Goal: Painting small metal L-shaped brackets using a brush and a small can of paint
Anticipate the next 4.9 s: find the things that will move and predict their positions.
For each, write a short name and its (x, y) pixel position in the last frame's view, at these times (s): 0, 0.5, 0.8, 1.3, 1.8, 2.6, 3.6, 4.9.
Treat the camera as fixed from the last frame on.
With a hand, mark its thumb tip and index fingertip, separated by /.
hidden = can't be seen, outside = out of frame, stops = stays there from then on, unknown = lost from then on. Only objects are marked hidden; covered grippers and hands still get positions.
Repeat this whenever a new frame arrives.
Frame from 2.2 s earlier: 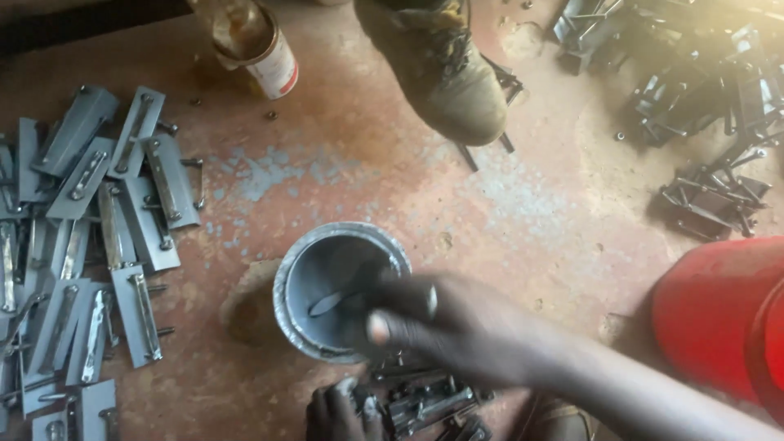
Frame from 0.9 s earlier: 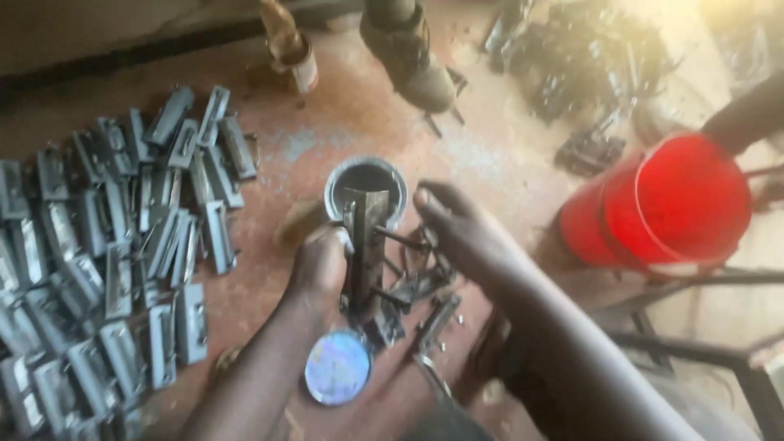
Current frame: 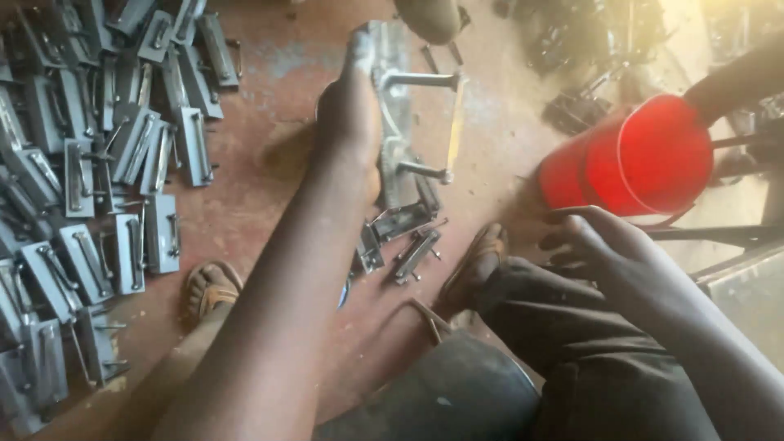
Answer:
metal L-shaped bracket with bolts: (392, 116) (367, 180) (361, 136) (343, 104) (263, 159) (293, 132) (293, 138) (282, 139)
left hand: (365, 36)/(400, 94) (325, 94)/(367, 112) (367, 39)/(341, 105) (368, 77)/(341, 84) (243, 80)/(271, 123) (254, 17)/(299, 70) (225, 38)/(291, 87) (207, 50)/(276, 93)
right hand: (565, 233)/(544, 237) (390, 169)/(364, 176) (401, 104)/(355, 112) (350, 89)/(343, 96) (325, 157)/(333, 182) (349, 124)/(337, 145) (357, 141)/(348, 156) (325, 151)/(339, 145)

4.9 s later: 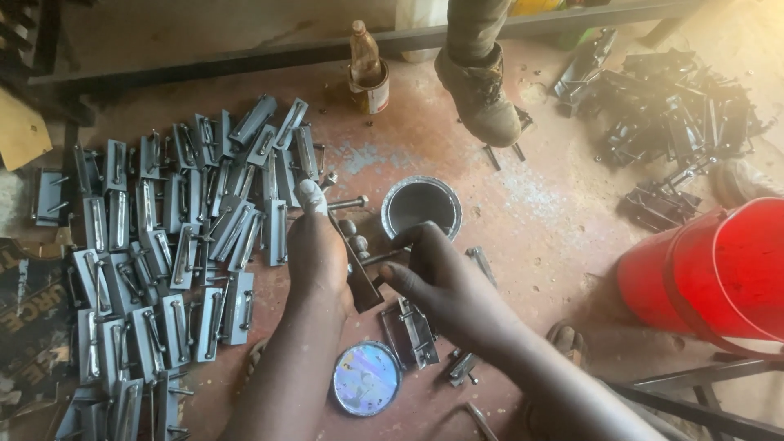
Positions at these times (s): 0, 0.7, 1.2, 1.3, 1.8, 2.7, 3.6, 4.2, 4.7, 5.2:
metal L-shaped bracket with bolts: (347, 254) (350, 254) (354, 257) (358, 255) (359, 255) (361, 254) (384, 251) stops
left hand: (295, 181)/(347, 210) (307, 185)/(347, 216) (318, 191)/(352, 218) (320, 190)/(354, 221) (316, 187)/(358, 219) (319, 182)/(363, 226) (380, 183)/(408, 225) (385, 181)/(413, 220) (382, 181)/(414, 217) (390, 183)/(416, 216)
right hand: (384, 268)/(398, 259) (396, 271)/(381, 246) (385, 272)/(379, 262) (389, 273)/(378, 259) (395, 272)/(390, 273) (388, 265)/(407, 279) (447, 221)/(442, 207) (447, 206)/(435, 207) (444, 220)/(437, 207) (444, 209)/(436, 223)

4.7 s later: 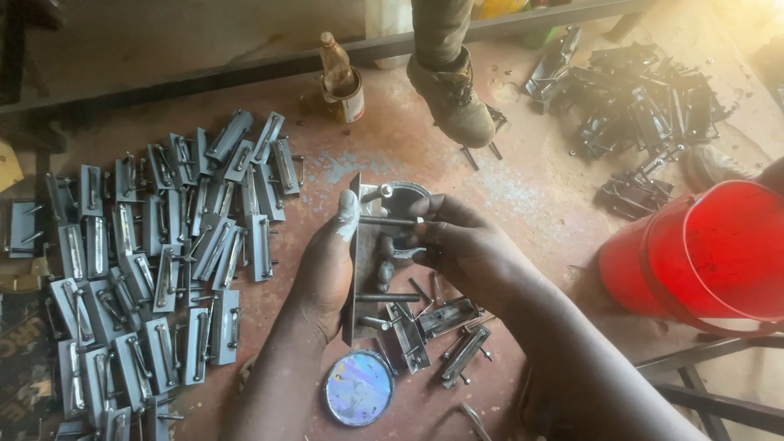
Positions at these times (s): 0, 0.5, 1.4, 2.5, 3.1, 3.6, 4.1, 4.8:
metal L-shaped bracket with bolts: (363, 261) (363, 261) (381, 262) (385, 259) (390, 259) (393, 261) (351, 308) (353, 308)
left hand: (350, 190)/(387, 223) (358, 191)/(389, 222) (406, 217)/(391, 241) (418, 221)/(393, 239) (418, 221)/(384, 237) (416, 226)/(383, 238) (388, 238)/(389, 284) (387, 235)/(382, 267)
right hand: (416, 224)/(410, 211) (417, 212)/(411, 227) (403, 228)/(412, 218) (414, 216)/(417, 226) (420, 226)/(418, 224) (421, 214)/(416, 250) (404, 279)/(414, 256) (404, 258)/(415, 246)

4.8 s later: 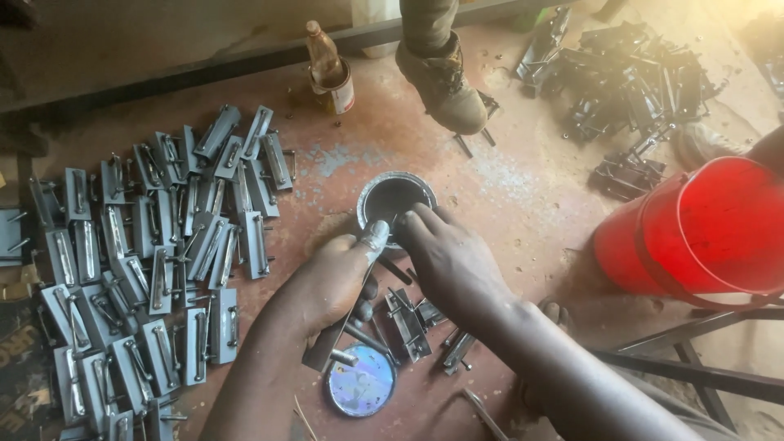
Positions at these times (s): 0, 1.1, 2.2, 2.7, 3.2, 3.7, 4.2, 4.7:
metal L-shaped bracket with bolts: (350, 304) (357, 292) (361, 290) (363, 291) (353, 295) stops
left hand: (382, 228)/(378, 261) (381, 217)/(368, 253) (373, 209)/(362, 241) (381, 212)/(358, 236) (375, 219)/(359, 247) (378, 216)/(365, 249) stops
right hand: (399, 251)/(410, 238) (395, 235)/(404, 234) (400, 216)/(399, 244) (396, 222)/(397, 243) (391, 228)/(396, 229) (397, 220)/(400, 223) (403, 214)/(401, 232) (396, 229)/(400, 229)

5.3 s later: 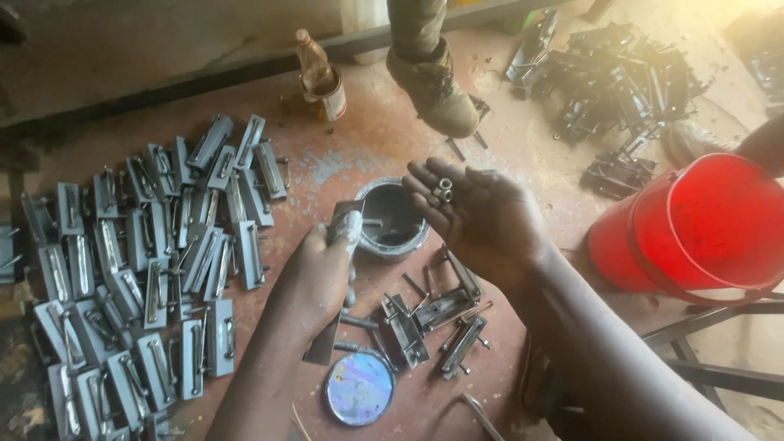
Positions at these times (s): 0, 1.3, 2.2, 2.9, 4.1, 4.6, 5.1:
metal L-shaped bracket with bolts: (338, 282) (365, 269) hidden (328, 351) stops
metal L-shaped bracket with bolts: (403, 333) (403, 333) (395, 319) hidden (400, 263) (374, 270) (367, 264)
left hand: (354, 214)/(354, 256) (366, 205)/(359, 244) (359, 256)/(343, 269) (375, 258)/(353, 268) (376, 197)/(420, 217) (362, 198)/(389, 234) (340, 185)/(362, 219)
right hand: (465, 169)/(426, 163) (639, 135)/(633, 122) (371, 345)/(365, 346) (394, 366)/(405, 370) (374, 284)/(413, 286) (368, 279)/(392, 278) (386, 258)/(383, 270)

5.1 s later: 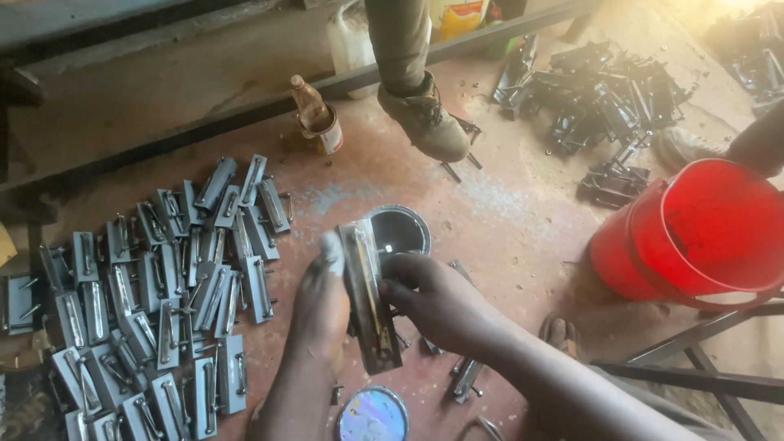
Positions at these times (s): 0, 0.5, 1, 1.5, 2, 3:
metal L-shaped bracket with bolts: (369, 296) (344, 297) (332, 292) (323, 290) (329, 292) (320, 291)
left hand: (338, 225)/(362, 252) (352, 236)/(340, 258) (332, 222)/(317, 242) (322, 216)/(314, 238) (329, 217)/(320, 240) (288, 224)/(315, 245)
right hand: (387, 289)/(385, 301) (379, 293)/(391, 304) (367, 290)/(377, 281) (383, 293)/(381, 280) (380, 276)/(382, 292) (375, 286)/(376, 303)

